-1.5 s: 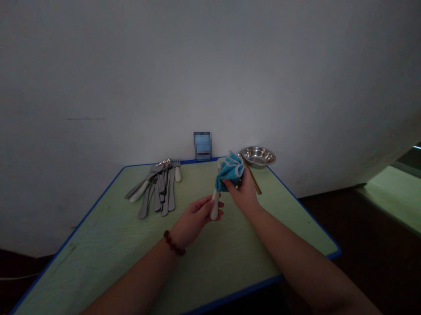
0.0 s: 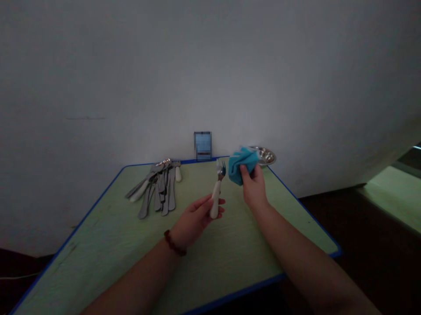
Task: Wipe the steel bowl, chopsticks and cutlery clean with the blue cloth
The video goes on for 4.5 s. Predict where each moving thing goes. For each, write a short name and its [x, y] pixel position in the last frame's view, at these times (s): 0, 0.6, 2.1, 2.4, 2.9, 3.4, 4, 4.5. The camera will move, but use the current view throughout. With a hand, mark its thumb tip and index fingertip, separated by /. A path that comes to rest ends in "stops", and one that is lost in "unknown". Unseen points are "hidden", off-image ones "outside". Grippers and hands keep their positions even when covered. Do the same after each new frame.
blue cloth: [241, 164] [224, 178] [226, 187] [223, 184] [216, 180] [211, 180] [206, 185] [203, 187]
white-handled fork: [218, 187] [207, 184] [205, 182] [204, 182] [209, 186] [208, 185] [201, 180] [197, 179]
left hand: [215, 201]/[220, 196] [207, 193]/[211, 189] [204, 193]/[210, 189] [204, 192]/[208, 189] [209, 195]/[212, 187] [208, 195]/[211, 189] [203, 191]/[206, 180] [199, 191]/[202, 180]
right hand: [242, 166]/[243, 159] [223, 181]/[226, 168] [231, 174]/[232, 171] [222, 182]/[224, 176] [221, 191]/[213, 173] [217, 197]/[205, 178] [217, 202]/[200, 185] [216, 204]/[197, 188]

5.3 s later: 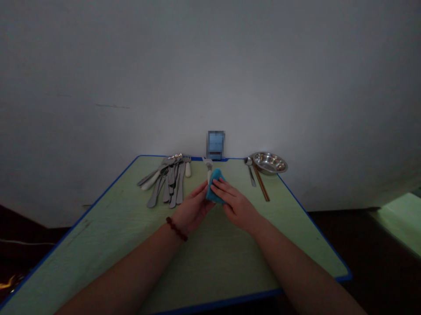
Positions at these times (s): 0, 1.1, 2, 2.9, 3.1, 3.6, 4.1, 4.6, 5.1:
blue cloth: [216, 186] [223, 180] [222, 180] [215, 186] [214, 186] [215, 184] [217, 183] [218, 181] [221, 180]
white-handled fork: [210, 178] [219, 181] [218, 181] [207, 175] [205, 174] [206, 173] [210, 175] [215, 175] [218, 179]
left hand: [210, 188]/[214, 180] [218, 197]/[219, 184] [219, 199]/[218, 184] [210, 188]/[211, 179] [208, 186]/[211, 176] [209, 187]/[211, 177] [214, 193]/[213, 180] [220, 197]/[218, 183] [221, 201]/[219, 191]
right hand: [225, 203]/[210, 186] [228, 196]/[221, 174] [228, 197]/[220, 174] [225, 204]/[213, 182] [226, 204]/[212, 182] [226, 203]/[212, 183] [226, 201]/[213, 181] [226, 198]/[214, 179] [228, 198]/[217, 176]

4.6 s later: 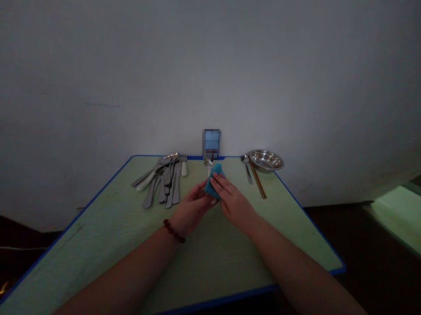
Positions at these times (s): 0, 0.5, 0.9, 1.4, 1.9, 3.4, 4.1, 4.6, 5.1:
white-handled fork: [210, 174] [213, 177] [216, 180] [213, 179] [208, 177] [204, 177] [207, 177] [204, 177] [201, 176]
left hand: [215, 196]/[214, 181] [217, 199]/[215, 190] [218, 202]/[216, 191] [216, 197]/[217, 186] [210, 191]/[210, 180] [212, 194]/[207, 184] [214, 195]/[213, 186] [208, 190]/[210, 182] [204, 186]/[208, 180]
right hand: [222, 197]/[209, 177] [224, 196]/[213, 175] [225, 194]/[215, 172] [222, 197]/[211, 177] [221, 200]/[208, 180] [220, 201]/[205, 183] [219, 199]/[207, 182] [219, 200]/[206, 183] [220, 202]/[204, 186]

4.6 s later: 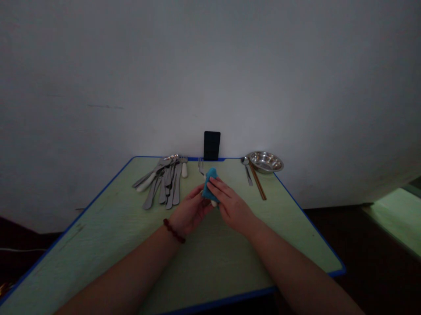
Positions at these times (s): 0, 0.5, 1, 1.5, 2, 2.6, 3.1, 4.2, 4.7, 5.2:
blue cloth: [210, 185] [209, 186] [210, 187] [217, 196] [217, 202] [217, 200] [217, 200] [216, 200] [217, 200] [220, 197]
white-handled fork: [205, 179] [201, 178] [197, 179] [189, 178] [190, 177] [190, 175] [190, 175] [194, 178] stops
left hand: [208, 191]/[210, 184] [205, 187]/[209, 182] [201, 185]/[205, 183] [193, 183]/[193, 181] [192, 181]/[194, 180] [192, 182]/[194, 178] [192, 182]/[193, 178] [195, 183]/[198, 180] stops
right hand: [220, 202]/[206, 184] [220, 203]/[205, 187] [222, 199]/[206, 189] [220, 207]/[206, 200] [212, 195]/[206, 191] [221, 152]/[220, 141] [219, 149]/[218, 138] [211, 212]/[210, 199] [216, 214]/[209, 200] [217, 201]/[213, 198]

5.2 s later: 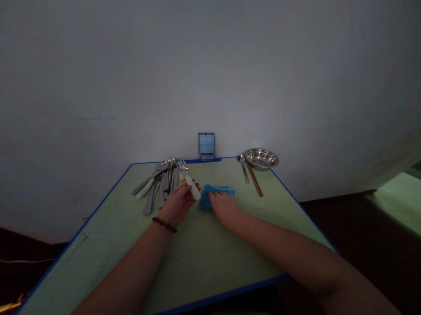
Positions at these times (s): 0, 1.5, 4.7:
blue cloth: [216, 197] [276, 167] [278, 165]
white-handled fork: [189, 180] [239, 166] [239, 169]
left hand: [191, 186]/[194, 182] [240, 171]/[240, 170] unknown
right hand: [213, 201]/[210, 199] [279, 167]/[275, 166] [281, 166]/[277, 162]

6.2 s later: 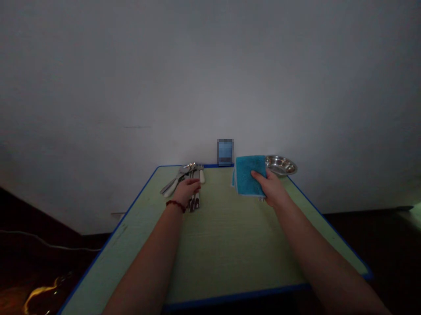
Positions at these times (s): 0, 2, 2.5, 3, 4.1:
blue cloth: [250, 176] [245, 188] [244, 188] [245, 188] [246, 180]
steel spoon: hidden hidden [192, 172] [199, 171] [225, 189]
left hand: [200, 183]/[200, 181] [198, 175]/[193, 172] [196, 173]/[193, 170] [204, 177]/[203, 176] [230, 198]/[226, 192]
right hand: [251, 172]/[250, 169] [246, 184]/[244, 181] [247, 184]/[245, 181] [247, 184]/[245, 181] [249, 179]/[246, 174]

